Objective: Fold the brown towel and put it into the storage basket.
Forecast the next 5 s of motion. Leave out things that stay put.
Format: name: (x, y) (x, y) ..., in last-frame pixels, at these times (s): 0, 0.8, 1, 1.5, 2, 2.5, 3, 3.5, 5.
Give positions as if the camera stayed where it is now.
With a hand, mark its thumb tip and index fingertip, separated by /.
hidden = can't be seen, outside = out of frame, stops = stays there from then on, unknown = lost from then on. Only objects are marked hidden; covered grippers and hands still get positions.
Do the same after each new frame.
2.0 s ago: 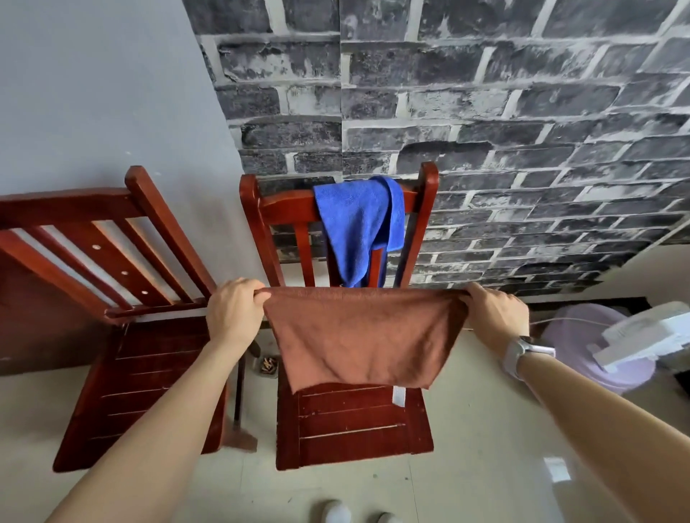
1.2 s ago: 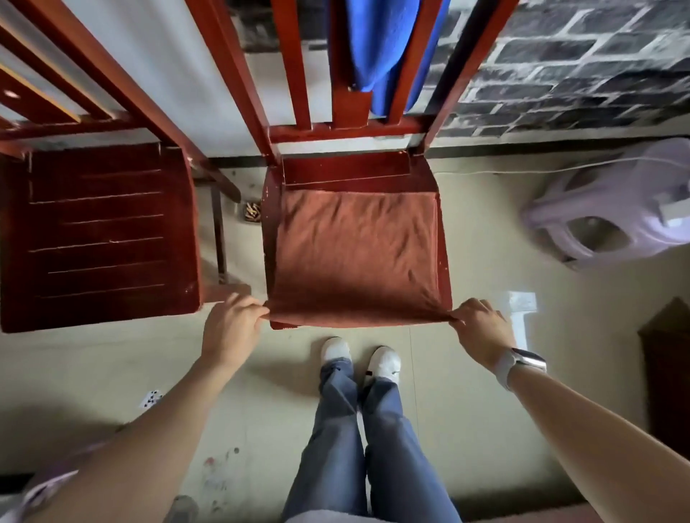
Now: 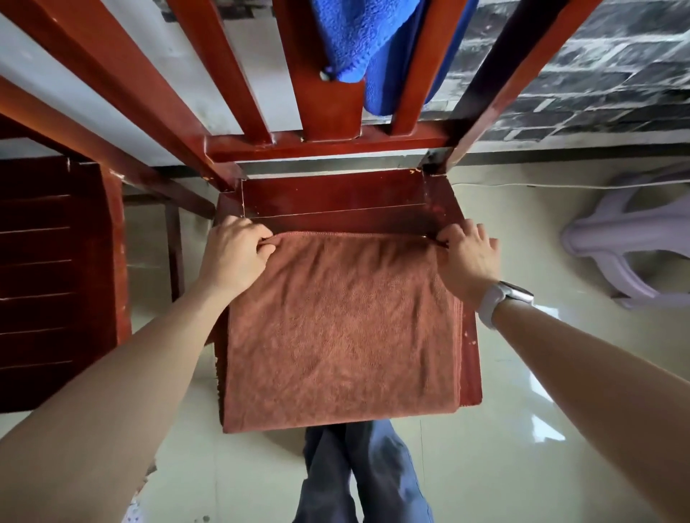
brown towel: (345, 329) (343, 332) (343, 332) (345, 342) (341, 438) hidden hidden hidden (339, 332)
left hand: (269, 242)/(266, 233) (265, 253)/(269, 251) (262, 259)/(263, 256) (250, 268)/(240, 265) (132, 366)/(156, 353) unknown
right hand: (443, 243)/(440, 232) (450, 259)/(445, 252) (447, 263)/(449, 258) (457, 263)/(453, 260) (577, 344)/(548, 332) unknown

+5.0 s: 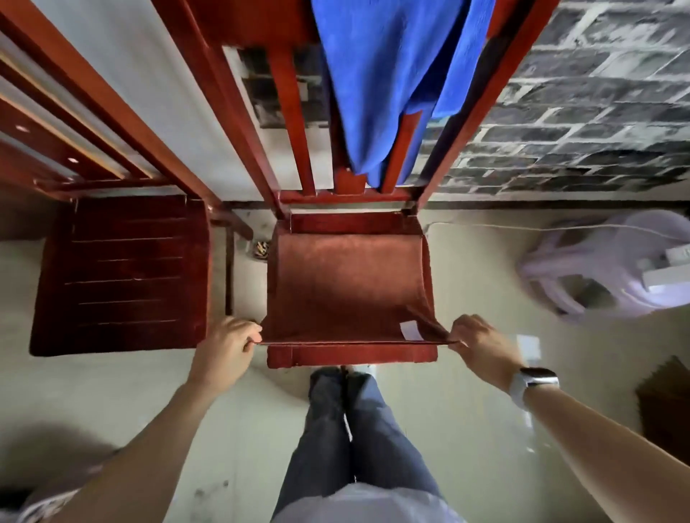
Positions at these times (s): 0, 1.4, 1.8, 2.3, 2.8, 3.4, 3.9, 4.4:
brown towel: (350, 289) (349, 289) (350, 290) (347, 286) (353, 290) (349, 289) (349, 287) (312, 290)
left hand: (247, 349)/(258, 342) (276, 253)/(275, 249) (278, 251)/(277, 249) (325, 272)/(325, 254) (308, 265)/(296, 244) (329, 307)/(323, 287) (325, 302)/(324, 285) (285, 300)/(286, 305)
right hand: (451, 346)/(451, 343) (418, 254)/(416, 252) (418, 251)/(417, 250) (362, 279)/(359, 260) (409, 265)/(418, 246) (420, 283)/(422, 287) (403, 277)/(403, 282) (304, 272)/(295, 273)

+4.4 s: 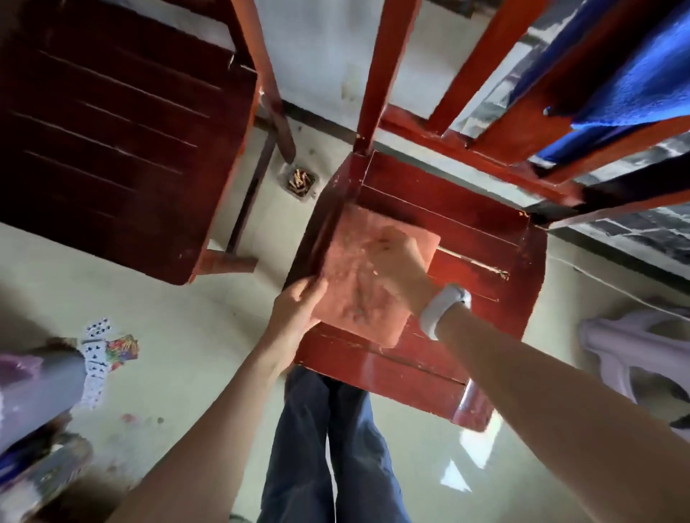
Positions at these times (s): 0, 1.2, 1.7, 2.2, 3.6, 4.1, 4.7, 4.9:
brown towel: (369, 276) (357, 279) (358, 279) (355, 277) (367, 268) (441, 258) (433, 261) (431, 263)
left hand: (325, 274)/(319, 276) (314, 303)/(315, 259) (316, 303)/(313, 263) (303, 288)/(297, 283) (364, 238)/(372, 204) (365, 237)/(364, 205) (391, 224)/(381, 209) (394, 224)/(382, 212)
right hand: (369, 246)/(358, 243) (347, 216)/(351, 203) (354, 218)/(350, 211) (348, 200)/(344, 201) (382, 310)/(399, 314) (491, 265)/(512, 237) (467, 285)/(474, 290) (463, 283)/(467, 287)

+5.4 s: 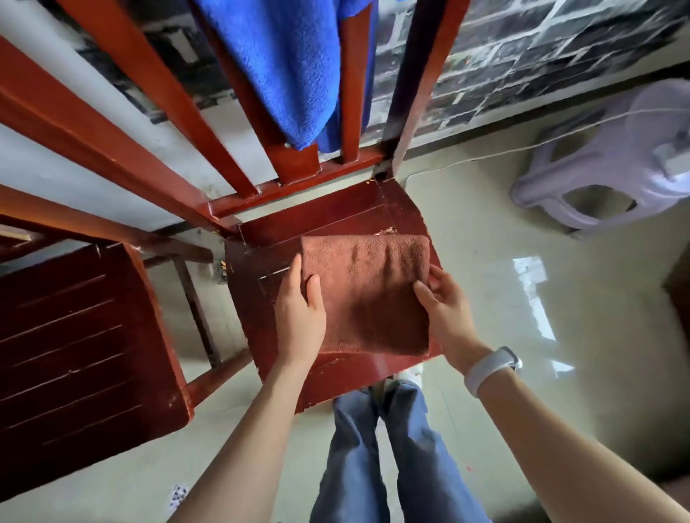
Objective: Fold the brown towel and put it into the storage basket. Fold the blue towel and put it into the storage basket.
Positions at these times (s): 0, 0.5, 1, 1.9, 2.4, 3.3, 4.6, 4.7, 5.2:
brown towel: (365, 293) outside outside outside outside outside hidden hidden hidden
blue towel: (291, 59) (291, 59) (291, 59) (291, 59) (291, 59) (291, 59) (291, 59) (291, 59) outside
left hand: (315, 274)/(300, 251) outside outside outside outside outside unknown
right hand: (415, 283)/(420, 264) outside outside outside outside outside unknown

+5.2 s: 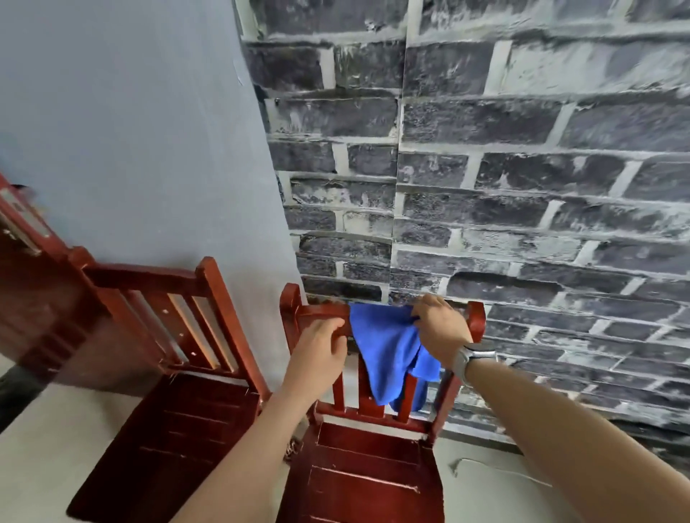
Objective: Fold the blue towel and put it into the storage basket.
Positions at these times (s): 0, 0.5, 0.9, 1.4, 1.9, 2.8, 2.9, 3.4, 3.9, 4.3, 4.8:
blue towel: (390, 345) (394, 394) (377, 351) (415, 375) (405, 412) (414, 419) (412, 417) (401, 406) (406, 505) outside outside
left hand: (340, 334)/(341, 316) (368, 352)/(363, 361) (342, 374)/(341, 380) (407, 366)/(401, 372) (348, 390)/(354, 399) (398, 405)/(409, 409) (395, 405)/(407, 408) (370, 404)/(366, 417) (316, 445)/(315, 452) outside outside
right hand: (423, 319)/(413, 310) (422, 413)/(411, 397) (405, 338)/(410, 342) (416, 383)/(417, 384) (444, 427)/(447, 415) (420, 424)/(424, 436) (419, 424)/(424, 436) (440, 453)/(442, 471) outside outside outside

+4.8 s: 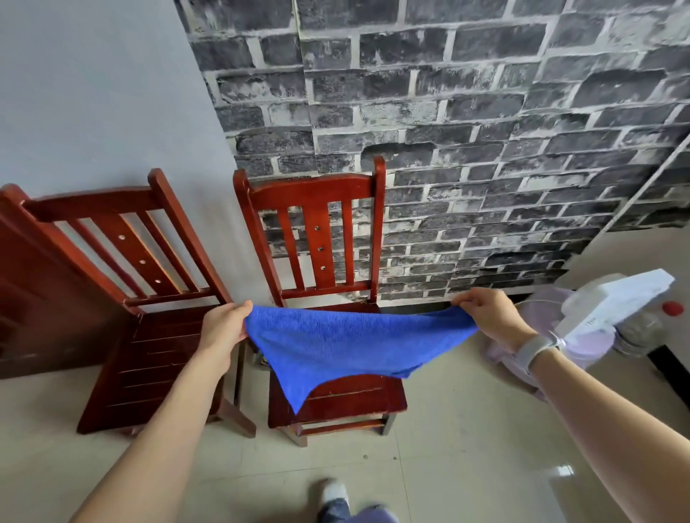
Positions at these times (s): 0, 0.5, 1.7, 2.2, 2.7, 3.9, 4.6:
blue towel: (350, 343) (346, 356) (328, 311) (333, 370) (333, 364) (331, 358) (332, 350)
left hand: (252, 303)/(256, 309) (259, 310)/(267, 301) (250, 315)/(256, 311) (263, 408)/(270, 409) (297, 342)/(300, 333) (294, 329)/(294, 329) (286, 331)/(287, 329)
right hand: (465, 305)/(449, 305) (444, 358)/(439, 354) (403, 313)/(400, 312) (396, 411)/(391, 415) (386, 340)/(385, 331) (373, 324)/(369, 323) (397, 329)/(392, 329)

